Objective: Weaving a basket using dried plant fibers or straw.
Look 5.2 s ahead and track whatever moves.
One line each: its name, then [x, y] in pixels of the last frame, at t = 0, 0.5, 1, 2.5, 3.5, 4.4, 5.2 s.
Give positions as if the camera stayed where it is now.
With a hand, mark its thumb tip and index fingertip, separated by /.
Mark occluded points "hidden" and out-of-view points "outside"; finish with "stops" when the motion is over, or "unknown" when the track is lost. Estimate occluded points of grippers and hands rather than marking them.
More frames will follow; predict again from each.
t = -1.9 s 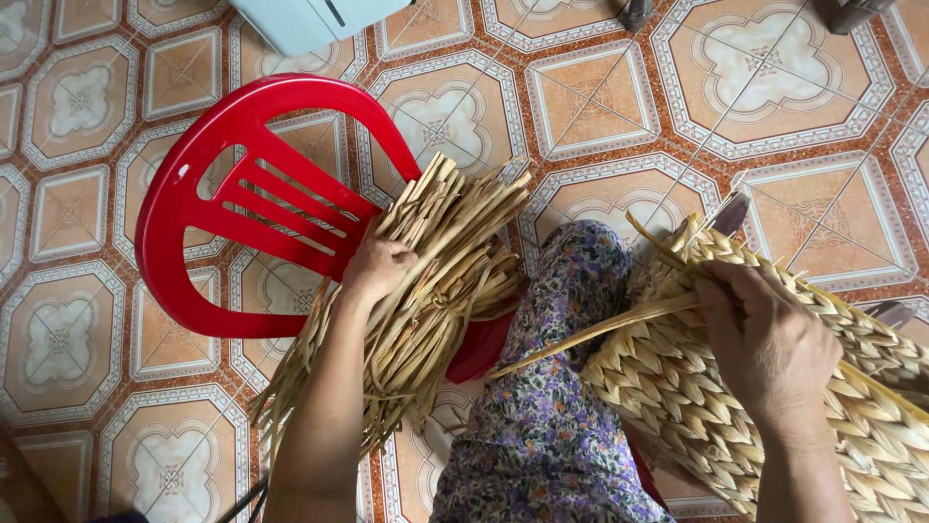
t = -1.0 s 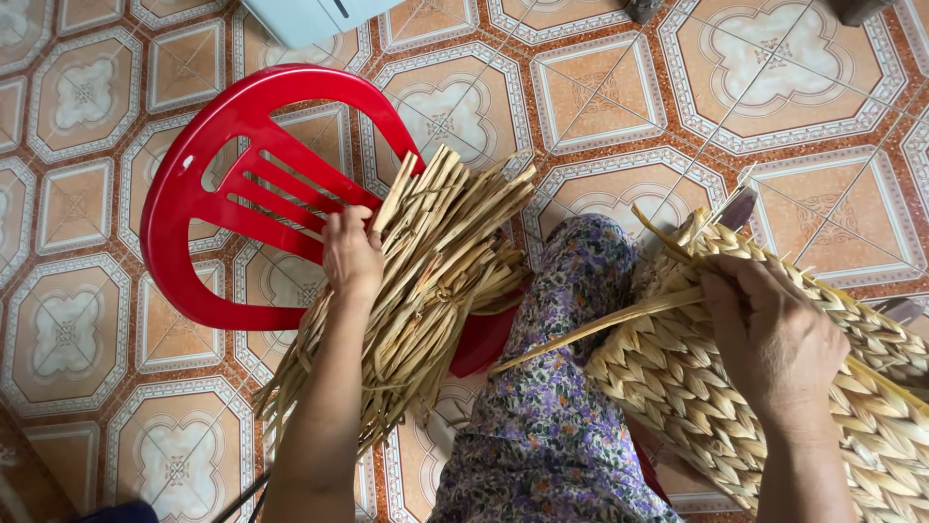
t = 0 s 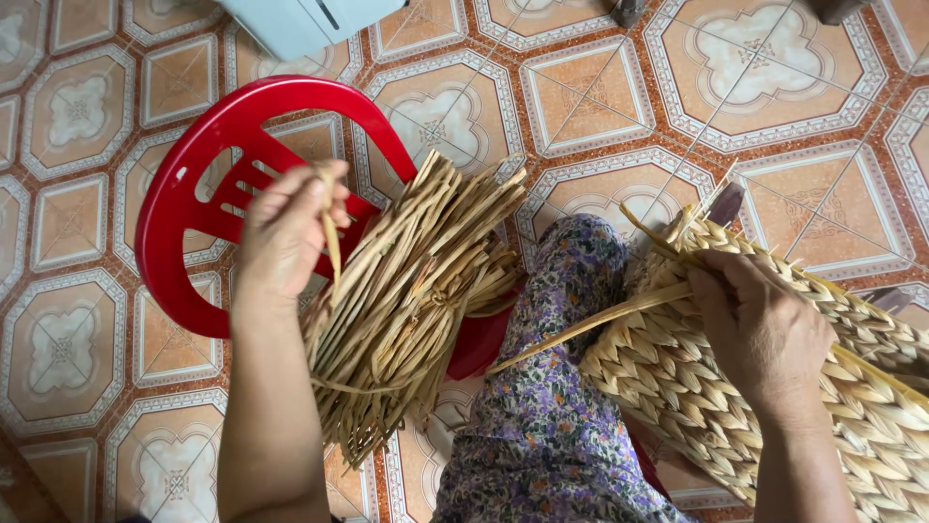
woven straw basket: [762, 378] [811, 405] [816, 409] [812, 411] [822, 411] [823, 418] [882, 447]
long dried fiber strand: [334, 269] [470, 272] [473, 296] [514, 299] [526, 255] [532, 253] [602, 269]
left hand: [321, 182]/[331, 169] [475, 231]/[500, 216] [666, 271]/[664, 258] [651, 274]/[681, 278] [678, 284]/[661, 271] [659, 292]/[641, 284] [659, 193]/[666, 190]
right hand: [697, 274]/[708, 260] [698, 286]/[707, 264] [702, 287]/[706, 268] [706, 297]/[713, 274] [703, 297]/[693, 268] [711, 309]/[695, 268] [779, 300]/[800, 302]

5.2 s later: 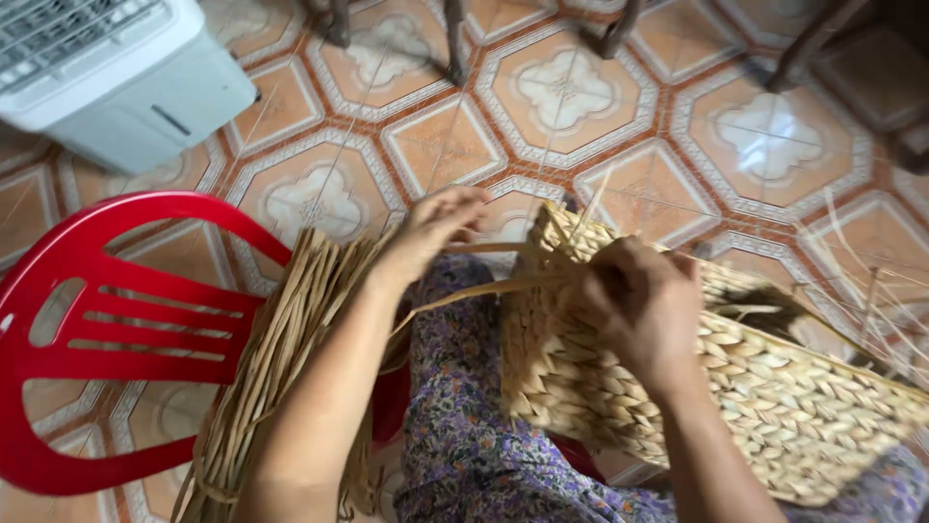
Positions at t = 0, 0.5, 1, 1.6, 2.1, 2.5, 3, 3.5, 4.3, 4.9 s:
woven straw basket: [682, 363] [663, 466] [696, 494] [693, 478] [688, 458] [728, 494] [702, 476] [731, 492] [730, 489] [714, 484]
long dried fiber strand: [450, 298] outside outside outside outside outside outside [676, 459] [624, 452] [550, 453]
left hand: [486, 219]/[495, 214] [505, 329]/[527, 286] [541, 417]/[527, 344] [772, 499]/[781, 485] [878, 520]/[875, 497] outside [800, 505]/[811, 483] [768, 484]/[745, 475] outside/[895, 521] [803, 520]/[816, 493]
right hand: [583, 277]/[598, 274] outside/[908, 473] outside/[912, 506] [878, 501]/[910, 492] [868, 457]/[872, 452] [849, 495]/[878, 482] [851, 477]/[910, 479] [854, 518]/[867, 480] [837, 478]/[851, 461] [888, 502]/[911, 484]

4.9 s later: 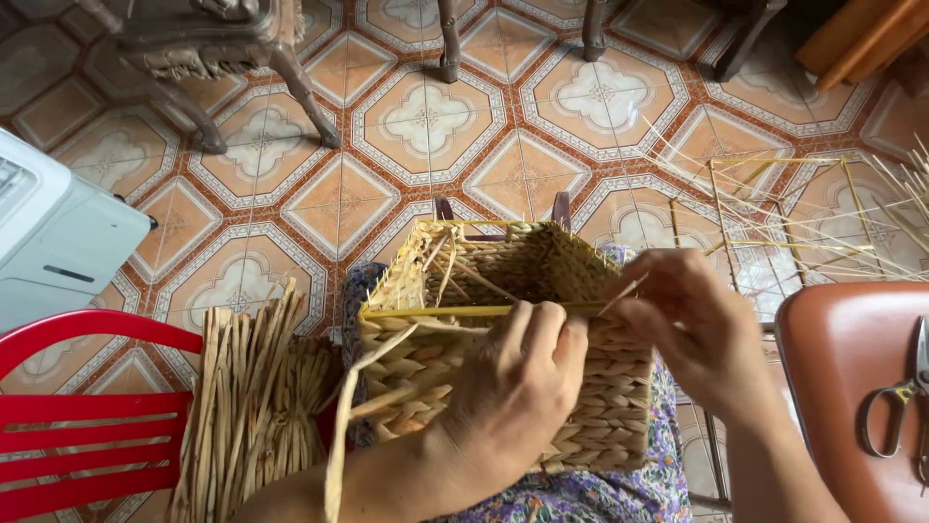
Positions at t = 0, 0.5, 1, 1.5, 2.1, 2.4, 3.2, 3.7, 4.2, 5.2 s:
long dried fiber strand: [353, 378] [349, 382] [364, 411] [360, 416] [353, 414] [374, 407] [372, 410] [369, 426] [428, 375] [287, 437]
left hand: [570, 350]/[566, 325] [574, 374]/[552, 351] [573, 360]/[568, 318] [575, 364]/[566, 339] [574, 337]/[567, 315] [583, 346]/[582, 320] [574, 343]/[565, 314] [536, 350]/[534, 313] [400, 323]/[417, 318] [580, 325]/[559, 326]
right hand: [626, 309]/[629, 288] [584, 315]/[585, 295] [599, 312]/[602, 295] [596, 325]/[592, 303] [640, 305]/[622, 278] [588, 291]/[565, 288] [583, 302]/[557, 293] [551, 319]/[536, 320] [657, 306]/[671, 286] [625, 352]/[629, 311]

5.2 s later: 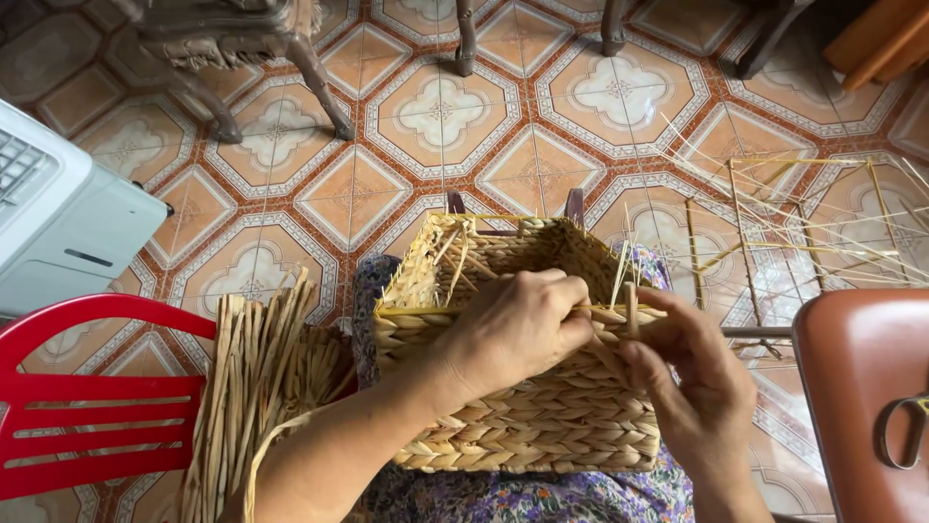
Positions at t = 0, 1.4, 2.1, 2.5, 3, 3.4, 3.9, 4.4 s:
woven straw basket: [518, 349] [518, 347] [524, 335] [523, 335] [531, 333] [525, 334] [540, 335] [528, 327]
long dried fiber strand: [298, 421] [284, 427] [292, 416] [290, 417] [318, 430] [344, 402] [413, 392] [534, 284]
left hand: [590, 320]/[569, 321] [584, 341]/[577, 324] [582, 317]/[582, 308] [567, 317]/[587, 303] [555, 360]/[581, 337] [546, 351]/[561, 325] [543, 376]/[567, 303] [555, 367]/[574, 348]
right hand: [634, 348]/[640, 307] [676, 281]/[664, 272] [578, 287]/[574, 284] [616, 202]/[627, 202] [627, 191]/[633, 163] [588, 245]/[570, 233] [583, 321]/[550, 310] [622, 208]/[628, 193]

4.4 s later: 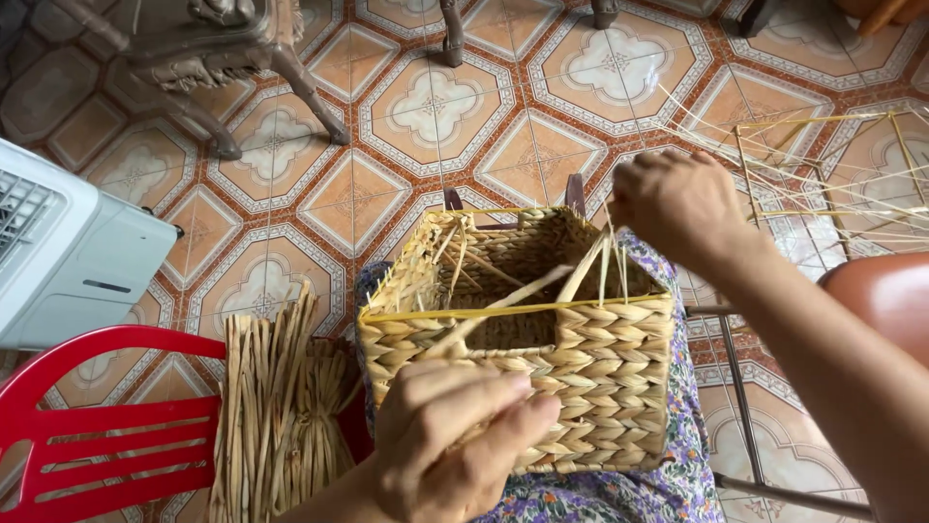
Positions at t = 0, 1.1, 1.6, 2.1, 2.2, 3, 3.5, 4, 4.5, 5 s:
woven straw basket: [517, 343] [530, 345] [531, 347] [517, 347] [515, 348] [514, 370] [505, 376] [508, 364] [512, 371] [507, 365]
long dried fiber strand: [530, 288] [561, 277] [566, 296] [574, 343] [560, 323] [698, 429] [658, 440] [792, 425] [651, 431] [609, 381]
left hand: [534, 399]/[547, 384] [582, 394]/[606, 353] [589, 392]/[610, 354] [576, 344]/[567, 339] [555, 339]/[552, 333] [583, 365]/[582, 343] [626, 371]/[595, 344] [609, 341]/[600, 327] [602, 352]/[603, 340] [592, 333]/[596, 344]
right hand: [617, 201]/[624, 184] [603, 337]/[592, 331] [615, 344]/[597, 343] [682, 259]/[677, 224] [614, 356]/[606, 297] [919, 478]/[894, 471] [812, 521]/[793, 505] [922, 475]/[922, 462] [619, 376]/[633, 363] [613, 377]/[617, 351]

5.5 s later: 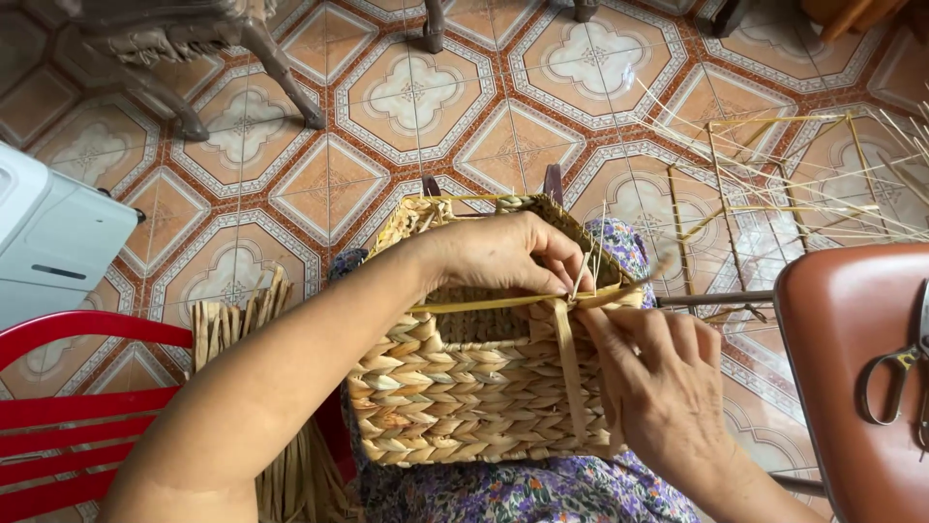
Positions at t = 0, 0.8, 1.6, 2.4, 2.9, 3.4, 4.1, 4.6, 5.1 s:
woven straw basket: [493, 334] [492, 338] [498, 328] [483, 332] [490, 355] [489, 362] [474, 363] [484, 368] [482, 359]
long dried fiber strand: [581, 370] [525, 206] [641, 230] [505, 234] [497, 224] stops
metal scissors: [912, 360] [912, 360] [912, 360] [912, 360] hidden hidden [610, 371] [639, 382] hidden
left hand: [562, 297]/[583, 297] [497, 147]/[479, 140] [559, 300]/[591, 304] [432, 268]/[428, 259] [600, 349]/[591, 301] [609, 295]/[606, 284] [602, 305]/[605, 293] [607, 301]/[607, 291] [563, 309]/[570, 302]
right hand: [605, 368]/[592, 304] [560, 290]/[539, 278] [658, 217]/[659, 226] [910, 402]/[928, 392] unknown

